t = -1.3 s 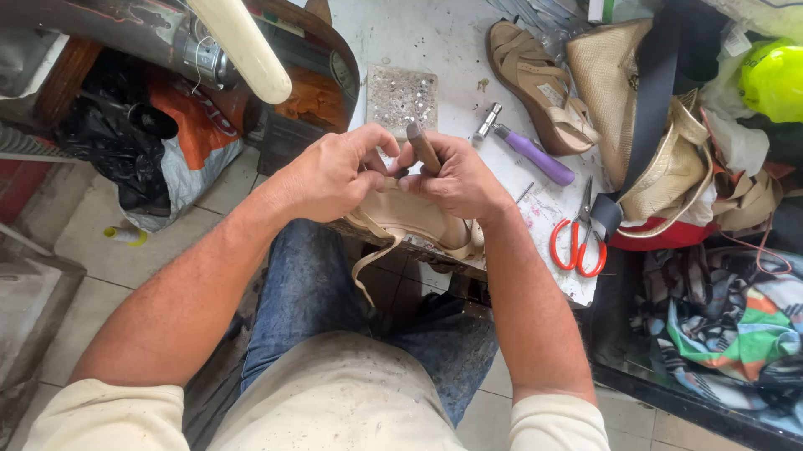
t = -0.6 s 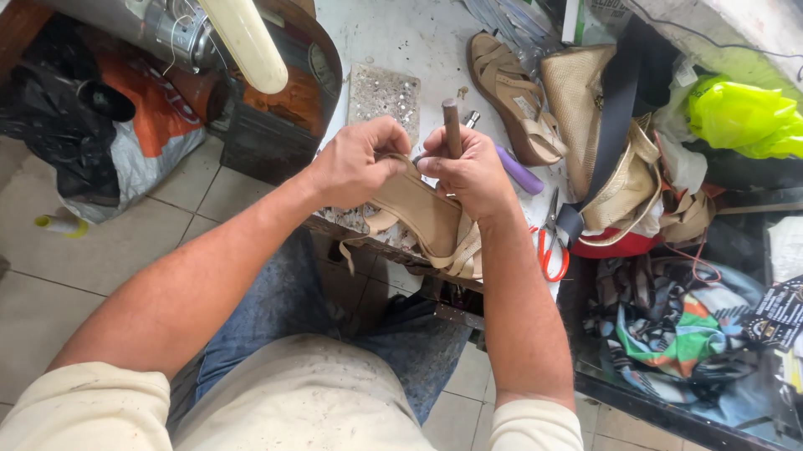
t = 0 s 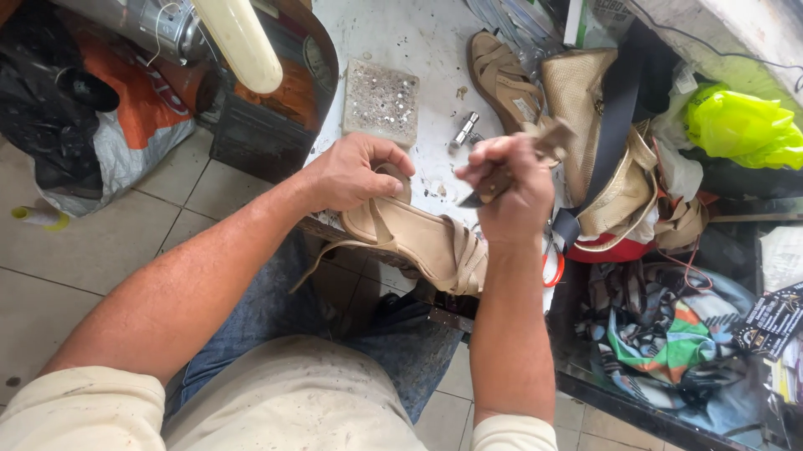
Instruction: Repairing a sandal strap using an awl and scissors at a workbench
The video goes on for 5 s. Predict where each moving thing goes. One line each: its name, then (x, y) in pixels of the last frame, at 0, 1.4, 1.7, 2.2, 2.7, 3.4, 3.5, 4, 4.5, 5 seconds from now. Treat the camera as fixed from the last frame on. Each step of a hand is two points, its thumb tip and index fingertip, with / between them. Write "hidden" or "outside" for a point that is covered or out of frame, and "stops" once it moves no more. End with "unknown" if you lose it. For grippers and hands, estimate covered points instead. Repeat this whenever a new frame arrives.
wooden-handled knife: (517, 163) (469, 156) (469, 159) (471, 162) stops
left hand: (398, 187)/(412, 172) (393, 177)/(407, 162) (394, 177)/(407, 158) stops
right hand: (522, 133)/(494, 152) (425, 171)/(437, 156) (424, 173)/(438, 158) (424, 177)/(438, 163) stops

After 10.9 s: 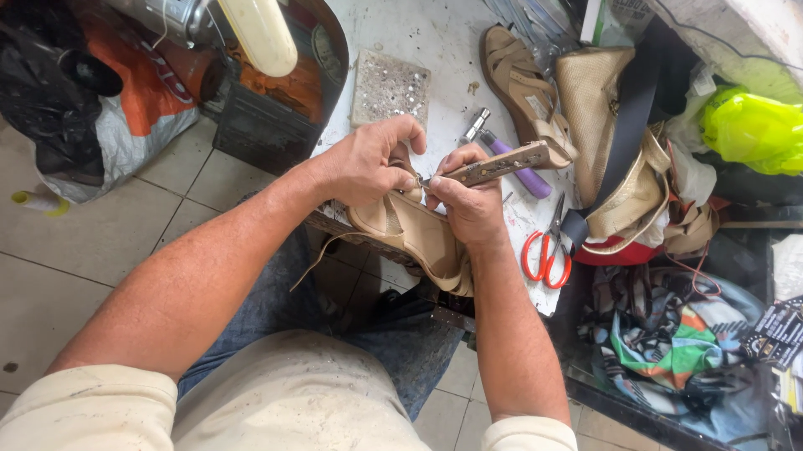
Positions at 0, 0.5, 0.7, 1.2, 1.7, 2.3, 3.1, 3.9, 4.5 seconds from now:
left hand: (410, 183)/(422, 156) (409, 182)/(422, 155) (411, 184)/(422, 159) (409, 181)/(419, 156) (410, 182)/(419, 157) (409, 180)/(419, 156) (413, 179)/(415, 174) (411, 186)/(422, 172) (416, 193)/(428, 179)

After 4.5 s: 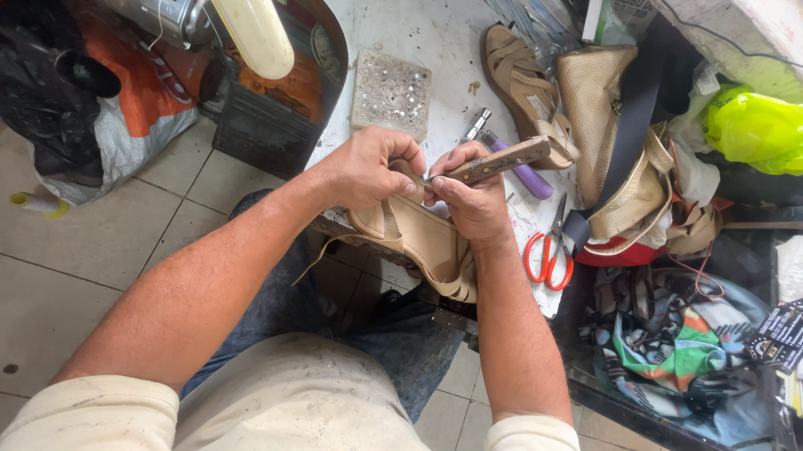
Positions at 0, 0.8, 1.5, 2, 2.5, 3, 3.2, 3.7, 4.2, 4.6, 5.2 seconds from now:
wooden-handled knife: (488, 164) (488, 166) (489, 167) (489, 165) (489, 167) (491, 161) (492, 163) (490, 161) (492, 165) (540, 200) (493, 182)
left hand: (416, 195)/(428, 180) (416, 200)/(432, 185) (418, 199)/(433, 185) (416, 199)/(432, 185) (415, 198)/(431, 183) (415, 193)/(428, 177) (412, 191)/(420, 168) (411, 187)/(418, 166) (414, 192)/(421, 170) (400, 187)/(408, 166) (396, 186)/(404, 167)
right hand: (434, 180)/(450, 164) (433, 187)/(451, 172) (433, 187)/(451, 174) (434, 186)/(451, 173) (433, 187)/(451, 174) (430, 179)/(447, 167) (426, 177)/(446, 166) (424, 180)/(441, 168) (427, 176)/(448, 165) (478, 186)/(500, 180) (439, 182)/(457, 168)

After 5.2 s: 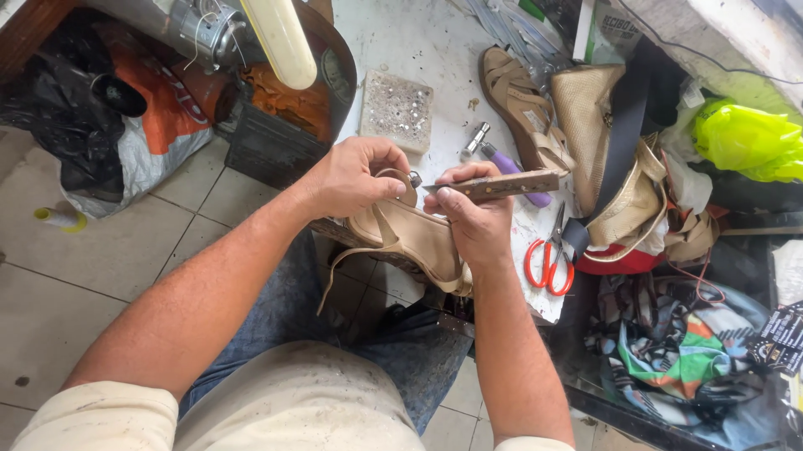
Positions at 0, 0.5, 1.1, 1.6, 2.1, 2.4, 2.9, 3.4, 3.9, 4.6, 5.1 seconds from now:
wooden-handled knife: (492, 187) (481, 177) (479, 173) (470, 156) (495, 227) (520, 221) (496, 219) (465, 187) (441, 194) (433, 187) (443, 191)
right hand: (442, 188)/(458, 175) (432, 180)/(448, 169) (427, 181)/(445, 171) (420, 177)/(434, 163) (452, 211)/(470, 178) (478, 205)/(494, 180) (505, 270)/(497, 172) (456, 207)/(469, 174) (430, 204)/(435, 181) (420, 189)/(423, 173) (429, 192)/(436, 176)

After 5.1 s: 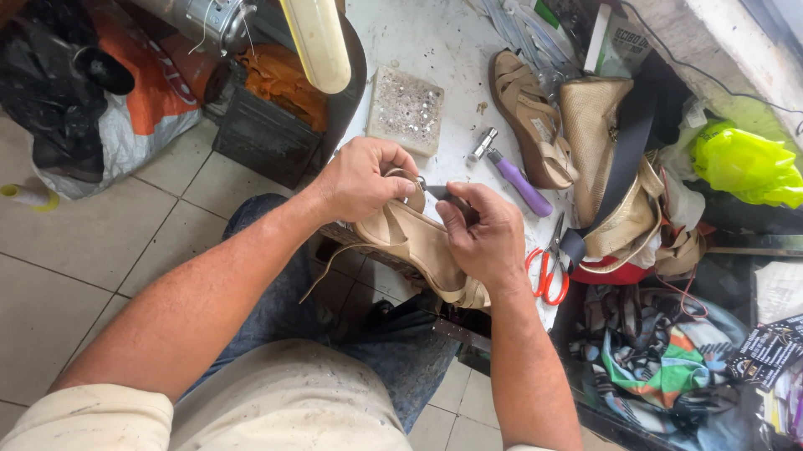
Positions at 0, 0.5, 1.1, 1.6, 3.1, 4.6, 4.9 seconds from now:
beige wedge sandal: (419, 241) (419, 240) (416, 237) (418, 244) (421, 247) (430, 253) (428, 250)
wooden-handled knife: (454, 200) (449, 197) (449, 201) (456, 205) (457, 206) (496, 174) (460, 207)
right hand: (440, 201)/(448, 185) (440, 198)/(442, 185) (436, 197)/(442, 185) (442, 203)/(450, 187) (441, 206)/(448, 190) (488, 175)/(491, 165) (445, 207)/(450, 195)

